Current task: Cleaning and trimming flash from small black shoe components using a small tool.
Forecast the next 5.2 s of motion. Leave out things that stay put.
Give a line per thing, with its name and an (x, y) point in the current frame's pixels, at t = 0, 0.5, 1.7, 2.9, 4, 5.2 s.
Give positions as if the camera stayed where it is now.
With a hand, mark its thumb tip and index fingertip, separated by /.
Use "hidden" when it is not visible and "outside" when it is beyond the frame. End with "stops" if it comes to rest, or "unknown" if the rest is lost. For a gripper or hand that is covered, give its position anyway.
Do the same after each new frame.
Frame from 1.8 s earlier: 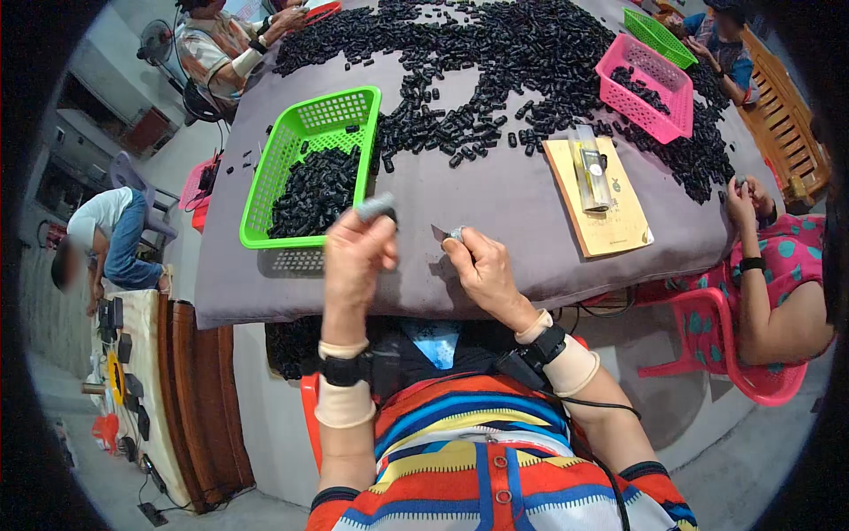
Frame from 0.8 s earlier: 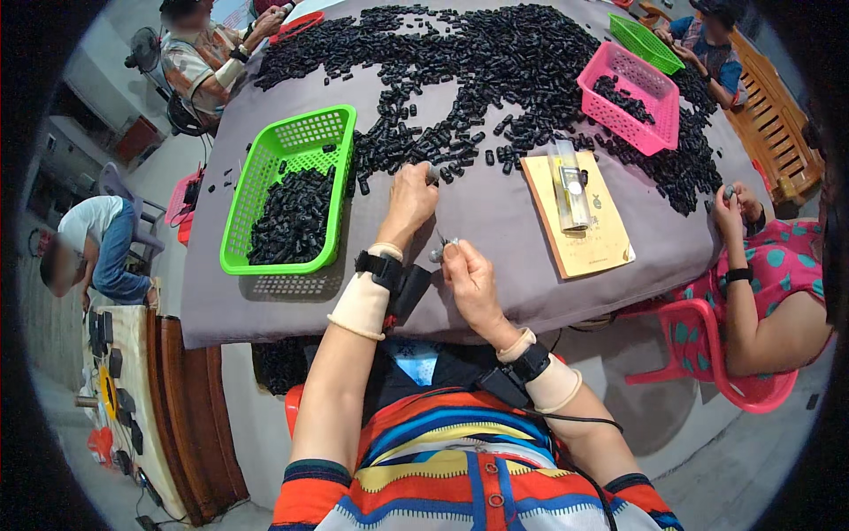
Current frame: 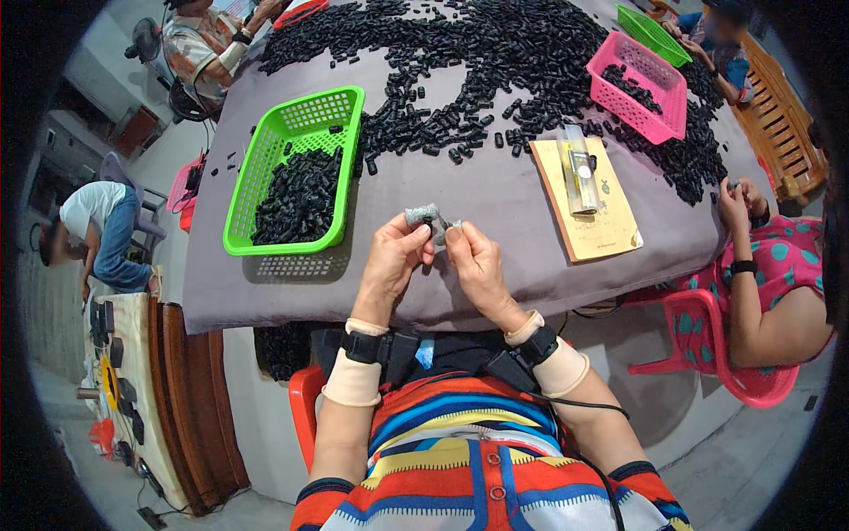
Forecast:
small metal trimming blade: (444, 223) (437, 232) (434, 230) (417, 249) (415, 250) (441, 223)
small black shoe component: (428, 222) (419, 235) (417, 239) (418, 240) (416, 240) (383, 233)
left hand: (426, 227)/(432, 213) (412, 235)/(420, 218) (407, 237)/(414, 220) (411, 247)/(420, 226) (410, 246)/(419, 232) (380, 231)/(384, 212)
right hand: (450, 230)/(454, 249) (448, 238)/(461, 249) (443, 238)/(461, 252) (429, 255)/(443, 260) (425, 257)/(440, 260) (446, 234)/(457, 249)

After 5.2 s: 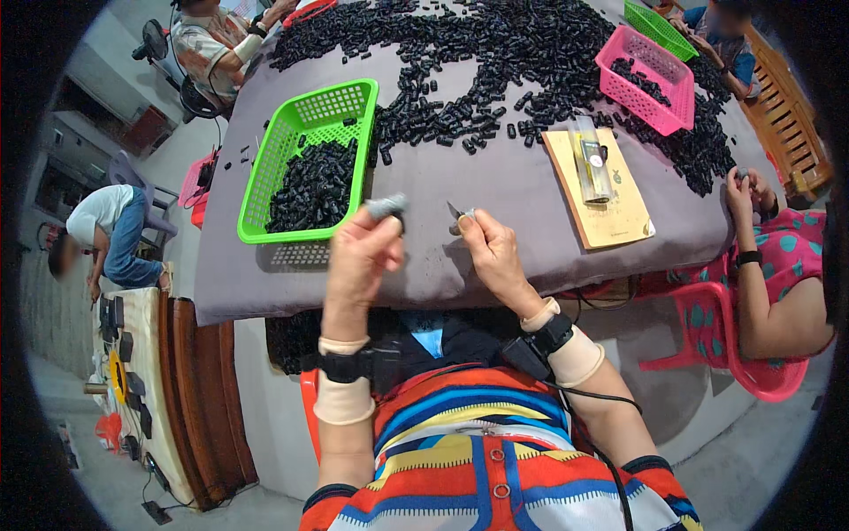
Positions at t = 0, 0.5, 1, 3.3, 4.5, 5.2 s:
small metal trimming blade: (455, 211) (484, 200) (487, 198) (434, 233) stops
left hand: (395, 217)/(399, 199) (444, 160)/(444, 150) (472, 151)/(457, 146) (419, 226)/(428, 214) (424, 231)/(433, 214) (427, 230)/(436, 216)
right hand: (461, 221)/(472, 237) (486, 203)/(478, 228) (493, 200)/(486, 228) (448, 238)/(463, 244) (440, 243)/(456, 247) (437, 242)/(453, 246)

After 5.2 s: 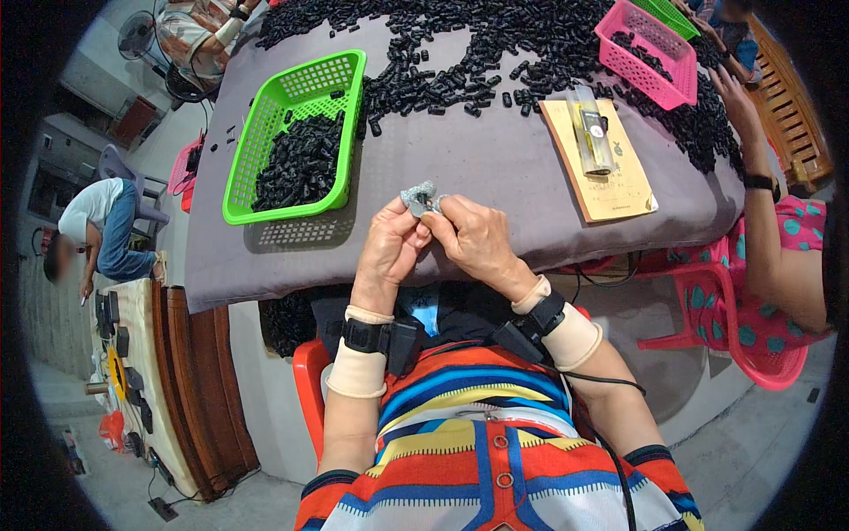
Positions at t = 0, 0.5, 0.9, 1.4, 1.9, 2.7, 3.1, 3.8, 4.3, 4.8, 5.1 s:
small metal trimming blade: (419, 208) (420, 210) (426, 201) (438, 191) (445, 185) (450, 178) (424, 210) (423, 210) (424, 205) (443, 185) (452, 178)
small black shoe component: (374, 127) (374, 127) (374, 127) (374, 127) (395, 153) (428, 196) (422, 197) (421, 198) (424, 196) hidden hidden
left hand: (418, 203)/(427, 189) (418, 207)/(427, 190) (416, 205)/(425, 192) (321, 137)/(310, 117) (379, 129)/(374, 123) (423, 195)/(428, 181) (412, 202)/(419, 183) (414, 203)/(422, 184) (417, 202)/(425, 186) (327, 143)/(323, 130) (408, 130)/(409, 113)
right hand: (429, 216)/(446, 220) (431, 217)/(447, 221) (436, 208)/(452, 215) (447, 199)/(464, 211) (454, 194)/(469, 211) (459, 188)/(469, 207) (436, 214)/(453, 221) (434, 217)/(449, 222) (432, 214)/(448, 218) (451, 195)/(469, 212) (459, 187)/(464, 206)

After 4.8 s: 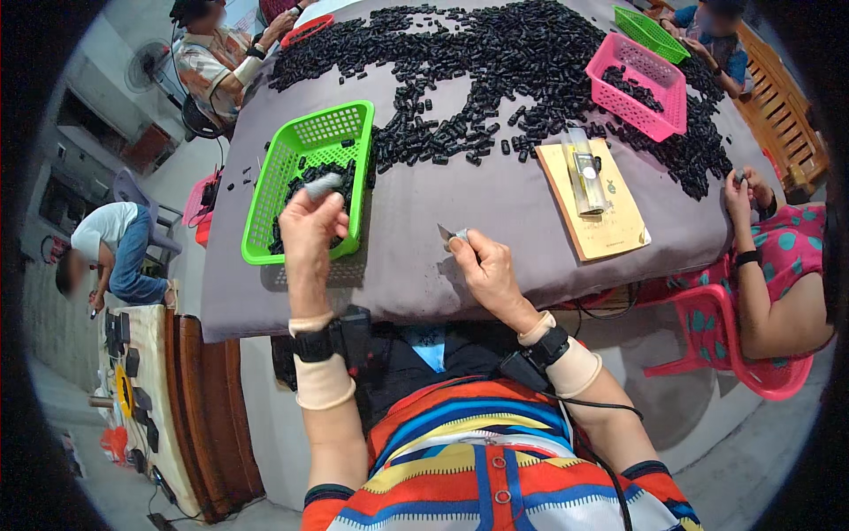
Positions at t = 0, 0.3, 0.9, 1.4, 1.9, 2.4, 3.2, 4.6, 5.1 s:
small metal trimming blade: (446, 232) (454, 226) (463, 222) (482, 210) (479, 210) (464, 222) (435, 252) (430, 256) hidden
small black shoe component: hidden hidden hidden hidden (446, 177) (440, 238) (430, 243) stops
left hand: (339, 194)/(336, 180) (413, 180)/(414, 164) (444, 169)/(439, 153) (452, 172)/(448, 163) (446, 186)/(446, 174) (433, 238)/(440, 223) (421, 248)/(431, 231) stops
right hand: (453, 242)/(470, 257) (461, 234)/(466, 251) (468, 228)/(467, 249) (490, 212)/(475, 237) (489, 213)/(476, 241) (472, 224)/(473, 252) (446, 257)/(460, 262) (440, 261)/(455, 266) unknown

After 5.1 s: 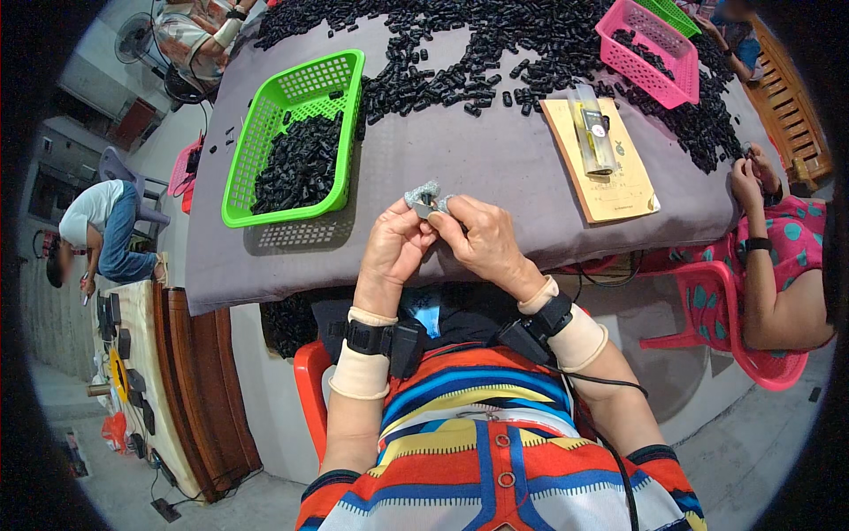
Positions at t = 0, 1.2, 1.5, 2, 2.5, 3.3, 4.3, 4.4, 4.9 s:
small metal trimming blade: hidden (424, 210) (432, 201) (448, 182) (448, 183) (495, 168) (479, 163) (466, 169) (435, 199)
small black shoe component: (426, 198) (426, 199) (429, 208) (431, 203) (407, 185) hidden hidden hidden hidden
left hand: (420, 205)/(428, 188) (420, 205)/(429, 188) (421, 202)/(429, 187) (437, 209)/(427, 195) (407, 193)/(402, 177) (461, 121)/(469, 109) (428, 178)/(436, 165) (430, 182)/(437, 170) (427, 190)/(433, 173)

